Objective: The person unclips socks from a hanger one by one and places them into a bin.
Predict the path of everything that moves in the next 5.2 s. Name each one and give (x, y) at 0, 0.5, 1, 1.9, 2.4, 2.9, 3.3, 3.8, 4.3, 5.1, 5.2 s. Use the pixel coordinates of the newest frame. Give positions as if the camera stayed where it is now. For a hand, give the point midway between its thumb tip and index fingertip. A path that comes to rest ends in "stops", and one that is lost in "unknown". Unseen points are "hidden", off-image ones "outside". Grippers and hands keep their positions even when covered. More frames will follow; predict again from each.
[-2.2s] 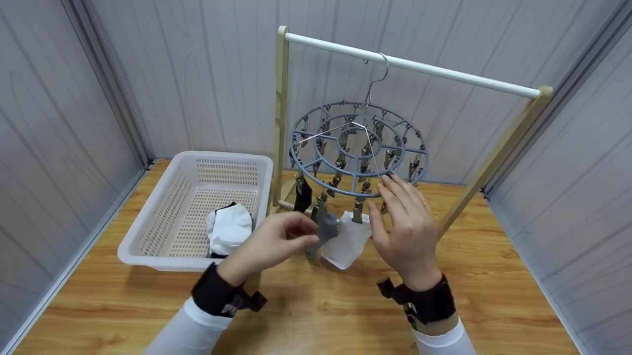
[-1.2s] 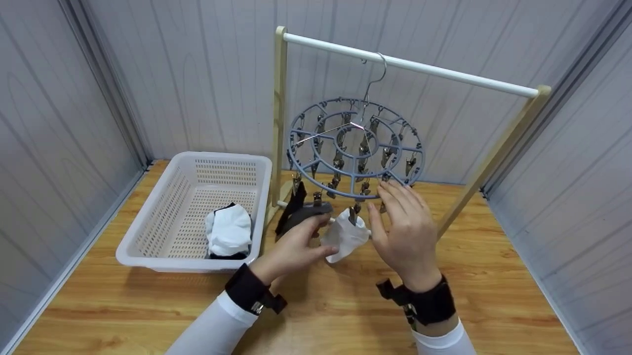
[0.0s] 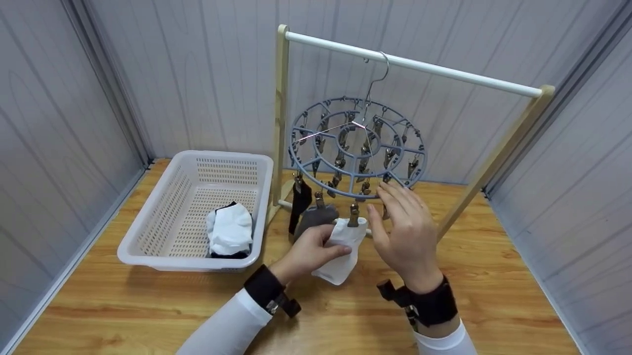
white ankle sock: (342, 250) (340, 253) (337, 256) (335, 256) (335, 256) (332, 256) (331, 255) (327, 256) stops
left hand: (347, 241) (344, 243) (343, 244) (342, 247) (342, 246) (341, 247) (339, 247) (332, 250) stops
right hand: (370, 196) (374, 196) (355, 212) (348, 208) (348, 210) (349, 211) (350, 210) (351, 209) (354, 207) (356, 200) (354, 199)

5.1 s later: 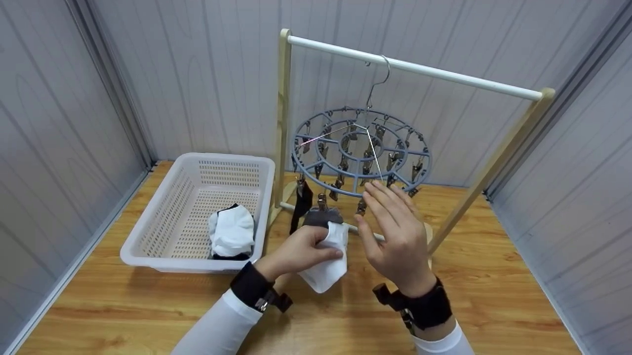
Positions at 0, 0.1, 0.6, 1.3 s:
white ankle sock: (328, 257) (328, 257) (328, 257) (309, 247)
left hand: (331, 251) (331, 251) (332, 252) (313, 240)

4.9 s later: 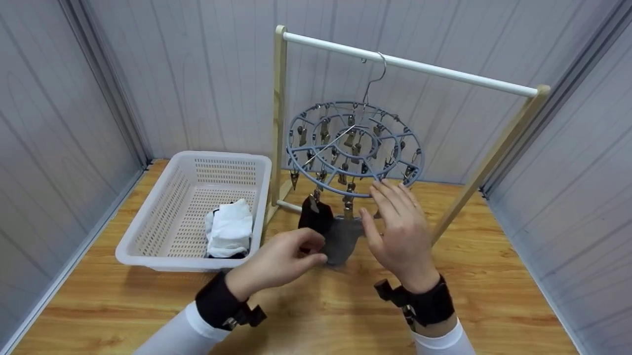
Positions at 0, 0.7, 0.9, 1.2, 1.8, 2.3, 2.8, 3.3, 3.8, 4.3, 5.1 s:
gray ankle sock: (342, 242) (340, 240) (342, 243) (341, 243) (336, 252) (333, 254) stops
left hand: (322, 248) (333, 234) (335, 235) (338, 240) (338, 248) (336, 247) (336, 250) stops
right hand: (363, 197) (362, 196) (363, 196) (363, 197) (364, 196) (355, 209) (348, 212) (344, 206) (345, 211) stops

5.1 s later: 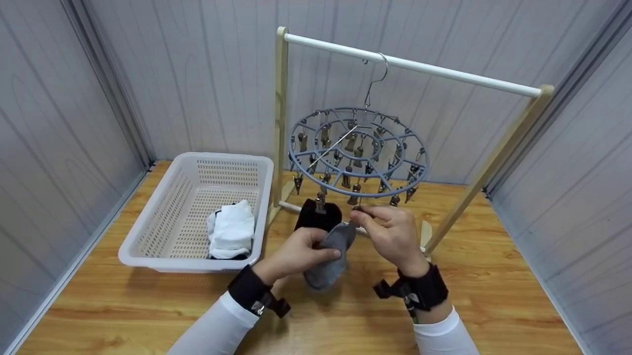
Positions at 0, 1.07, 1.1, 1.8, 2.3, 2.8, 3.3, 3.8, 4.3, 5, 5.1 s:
gray ankle sock: (330, 256) (327, 258) (327, 258) (325, 258) (323, 258) (315, 263) (273, 228) (242, 206) (239, 221) stops
left hand: (334, 253) (328, 252) (328, 252) (326, 252) (327, 251) (321, 257) (283, 218) (239, 187) (228, 214) (245, 239) (242, 244)
right hand: (350, 211) (352, 208) (353, 208) (363, 200) stops

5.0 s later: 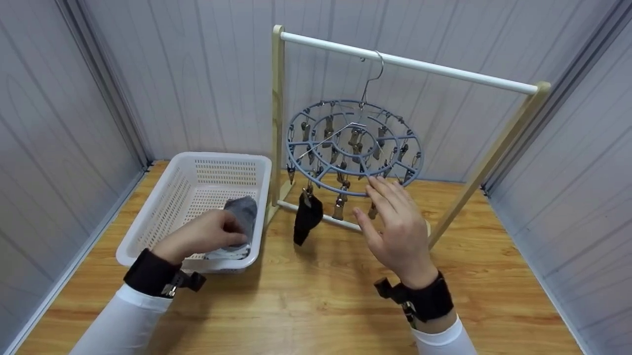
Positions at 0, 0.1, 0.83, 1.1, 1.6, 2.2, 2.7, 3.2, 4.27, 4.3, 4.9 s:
gray ankle sock: (240, 219) (239, 221) (243, 215) (213, 213) stops
black ankle sock: (307, 217) (307, 217) (307, 217) (307, 217) (307, 217) (307, 217) (320, 228) (316, 233) (307, 244) (307, 244) (309, 249)
left hand: (243, 238) (240, 243) (252, 227) (274, 218) (299, 214) (318, 223) (328, 226) (332, 236) (332, 246) (332, 247) (334, 252)
right hand: (358, 197) (358, 197) (361, 196) (361, 193) (369, 188) (356, 192) (356, 193) (356, 194) (342, 210) stops

